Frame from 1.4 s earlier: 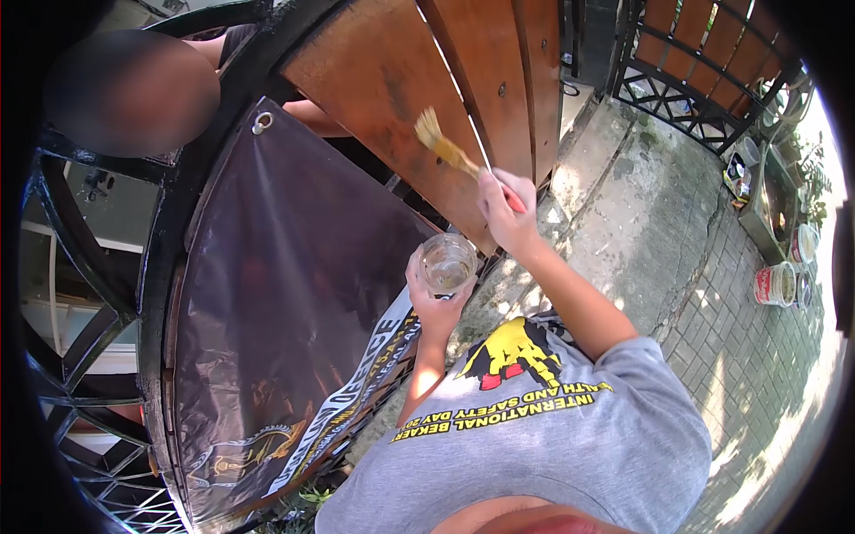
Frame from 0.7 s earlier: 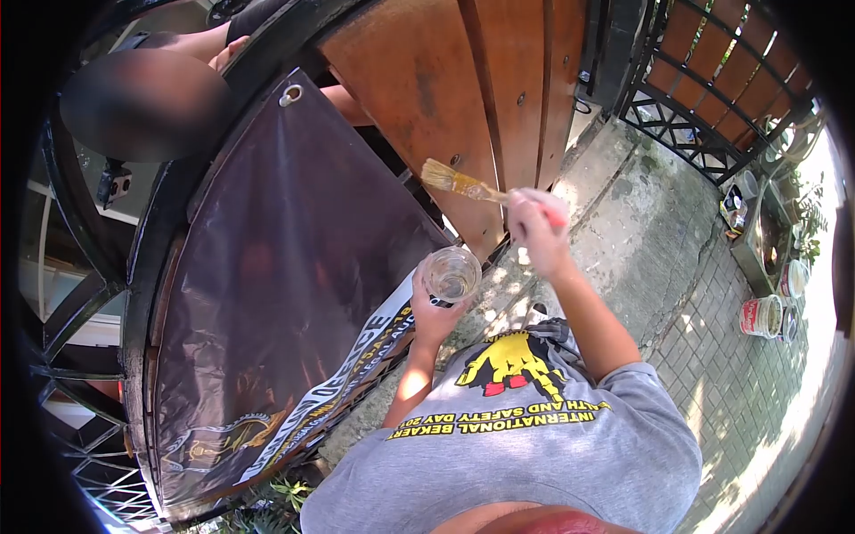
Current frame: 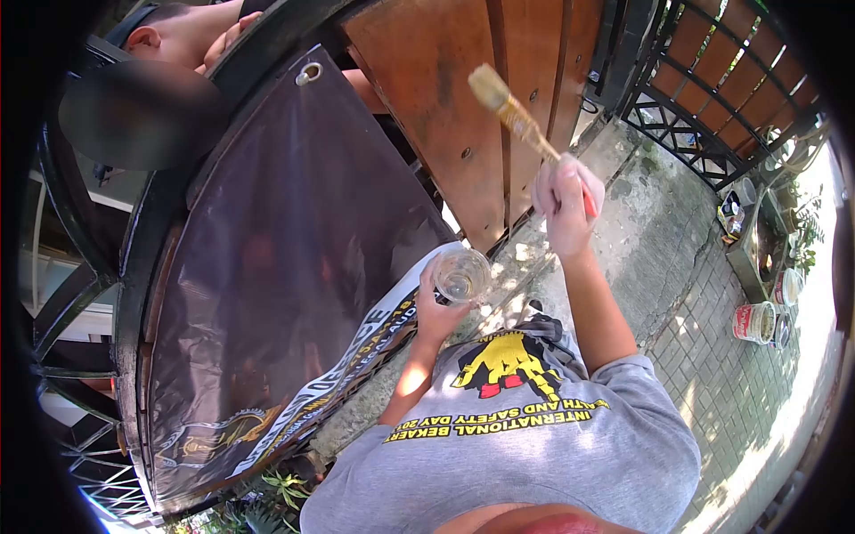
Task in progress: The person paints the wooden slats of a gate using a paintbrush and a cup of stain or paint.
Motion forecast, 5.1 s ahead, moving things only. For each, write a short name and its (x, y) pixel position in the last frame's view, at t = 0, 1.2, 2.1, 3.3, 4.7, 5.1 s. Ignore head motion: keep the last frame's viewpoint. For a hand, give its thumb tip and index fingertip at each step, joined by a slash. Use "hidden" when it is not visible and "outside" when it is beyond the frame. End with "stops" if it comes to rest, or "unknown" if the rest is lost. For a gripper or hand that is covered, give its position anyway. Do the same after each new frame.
paintbrush with red-tipped handle: (537, 140) (532, 185) (540, 197) (515, 173) (526, 152) (503, 154)
clear plastic cup: (461, 276) (453, 258) (451, 252) (454, 253) (455, 260) (460, 259)
left hand: (475, 300)/(438, 257) (468, 276)/(434, 239) (471, 271)/(432, 235) (474, 270)/(437, 234) (474, 277)/(437, 242) (477, 277)/(440, 241)
right hand: (562, 162)/(552, 198) (550, 187)/(547, 213) (553, 195)/(549, 218) (524, 182)/(537, 206) (532, 153)/(543, 182) (526, 158)/(528, 198)

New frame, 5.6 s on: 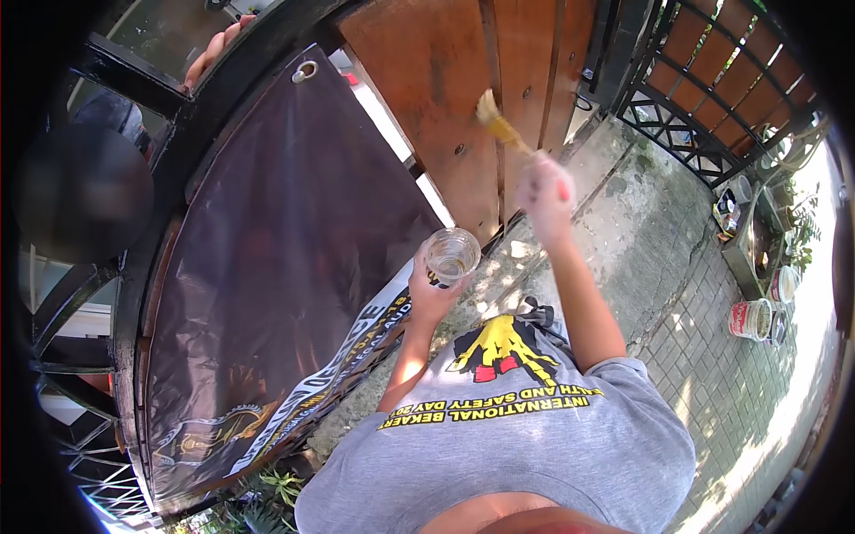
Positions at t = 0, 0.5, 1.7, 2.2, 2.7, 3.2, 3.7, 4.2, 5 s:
paintbrush with red-tipped handle: (524, 148) (494, 187) (514, 172) (480, 210) (485, 208) (483, 272) (469, 263) (469, 263) (528, 262)
right hand: (543, 159)/(540, 189) (512, 190)/(515, 220) (526, 183)/(520, 205) (491, 213)/(497, 239) (502, 215)/(506, 241) (489, 279)/(510, 285) (460, 266)/(484, 279) (462, 263)/(480, 277) (536, 261)/(559, 279)

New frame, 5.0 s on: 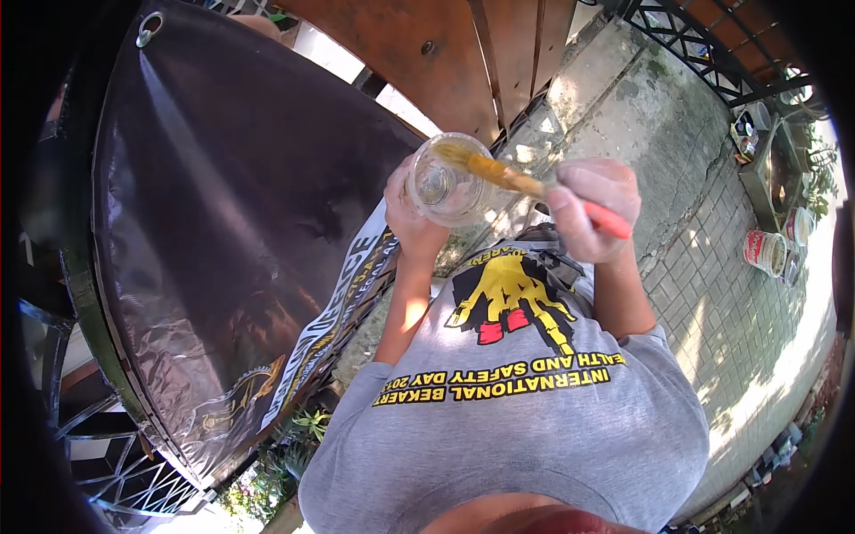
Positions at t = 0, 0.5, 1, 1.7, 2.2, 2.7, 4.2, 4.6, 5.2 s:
paintbrush with red-tipped handle: (532, 187) (545, 88) (475, 122) (474, 147) (504, 75) (534, 63) (522, 129) (479, 131) (495, 126)
clear plastic cup: (450, 180) (435, 183) (431, 182) (435, 189) (449, 194) (432, 198) (422, 195) (419, 196) (426, 185)
left hand: (468, 187)/(418, 159) (458, 194)/(424, 164) (455, 194)/(422, 167) (461, 201)/(418, 174) (471, 210)/(431, 180) (460, 214)/(420, 187) (456, 202)/(421, 174) (453, 207)/(419, 180) (459, 199)/(427, 170)
right hand: (542, 186)/(575, 209) (584, 93)/(581, 134) (481, 128)/(500, 148) (478, 134)/(496, 156) (509, 90)/(528, 108) (536, 69)/(546, 96) (518, 126)/(530, 145) (486, 147)/(502, 154) (500, 141)/(519, 147)

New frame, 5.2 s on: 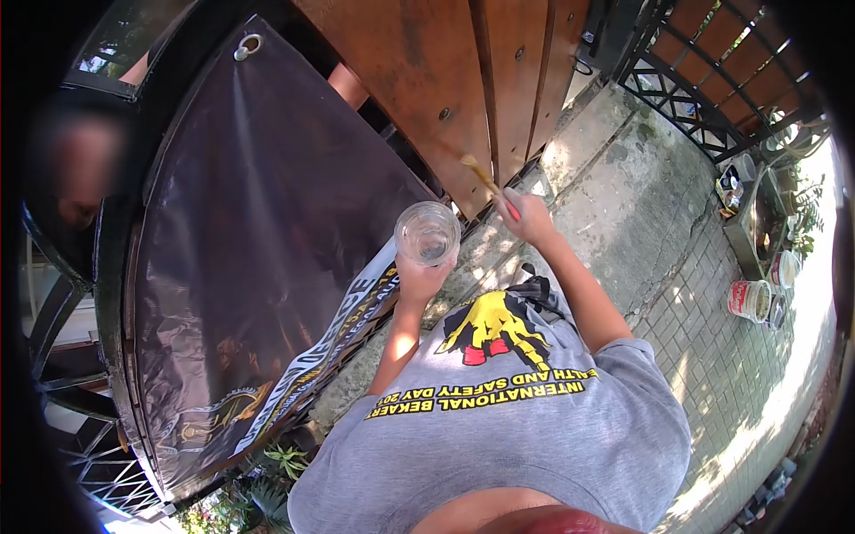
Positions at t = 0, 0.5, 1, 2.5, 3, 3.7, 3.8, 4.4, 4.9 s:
paintbrush with red-tipped handle: (492, 187) (474, 190) (468, 192) (490, 182) (490, 183) (470, 210) (476, 209) (516, 162) (498, 166)
right hand: (495, 201)/(511, 207) (482, 203)/(495, 209) (476, 205)/(487, 207) (494, 197)/(507, 208) (492, 192)/(505, 209) (474, 223)/(492, 226) (480, 222)/(497, 226) (510, 171)/(517, 184) (499, 171)/(511, 188)

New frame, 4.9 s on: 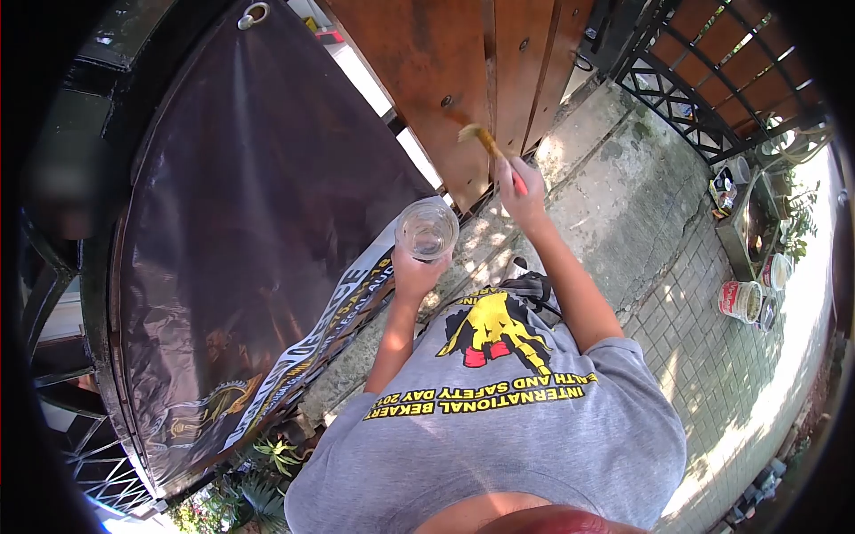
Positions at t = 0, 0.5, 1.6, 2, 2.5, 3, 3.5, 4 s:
paintbrush with red-tipped handle: (497, 156) (470, 195) (488, 179) (459, 207) (479, 191) (500, 162) (494, 168) (468, 205)
clear plastic cup: (427, 230) (436, 234) (419, 229) (421, 230) (407, 235) (412, 234) stops
left hand: (450, 246)/(427, 222) (457, 249)/(430, 220) (442, 245)/(418, 220) (447, 244)/(420, 218) (434, 248)/(407, 225) stops
right hand: (499, 162)/(510, 180) (472, 201)/(488, 212) (487, 190)/(499, 201) (464, 213)/(480, 216) (479, 196)/(494, 200) (491, 169)/(504, 176) (488, 176)/(504, 180) (474, 203)/(487, 201)

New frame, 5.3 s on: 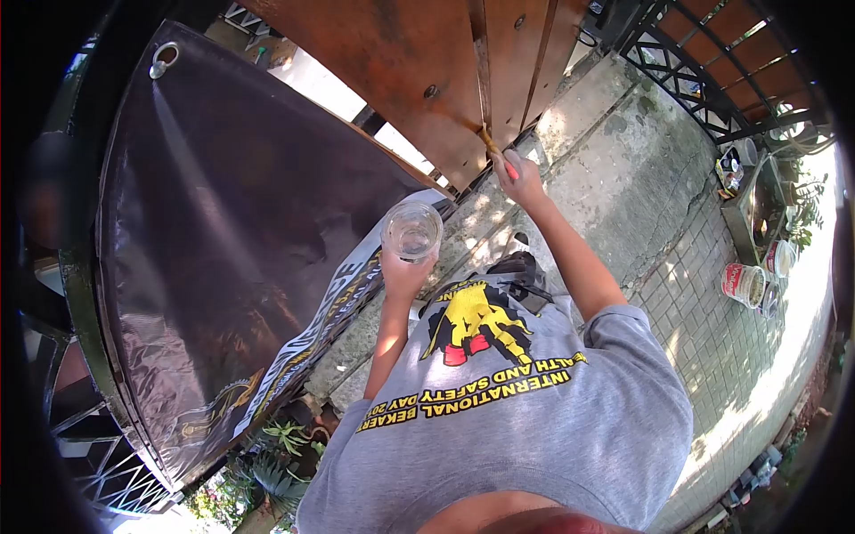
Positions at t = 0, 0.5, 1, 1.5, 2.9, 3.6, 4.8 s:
paintbrush with red-tipped handle: (497, 152) (492, 157) (495, 154) (516, 182) (498, 184) (489, 161) (479, 184)
clear plastic cup: (413, 231) (414, 232) (411, 237) (405, 232) (412, 229) (421, 228) (429, 225)
left hand: (438, 247)/(412, 221) (441, 250)/(410, 221) (438, 250)/(410, 228) (434, 248)/(402, 220) (437, 244)/(411, 222) (447, 245)/(421, 220) (455, 244)/(432, 218)
right hand: (492, 158)/(504, 165) (488, 164)/(499, 170) (489, 157)/(502, 167) (515, 186)/(517, 193) (504, 178)/(497, 198) (495, 152)/(490, 172) (487, 179)/(490, 204)

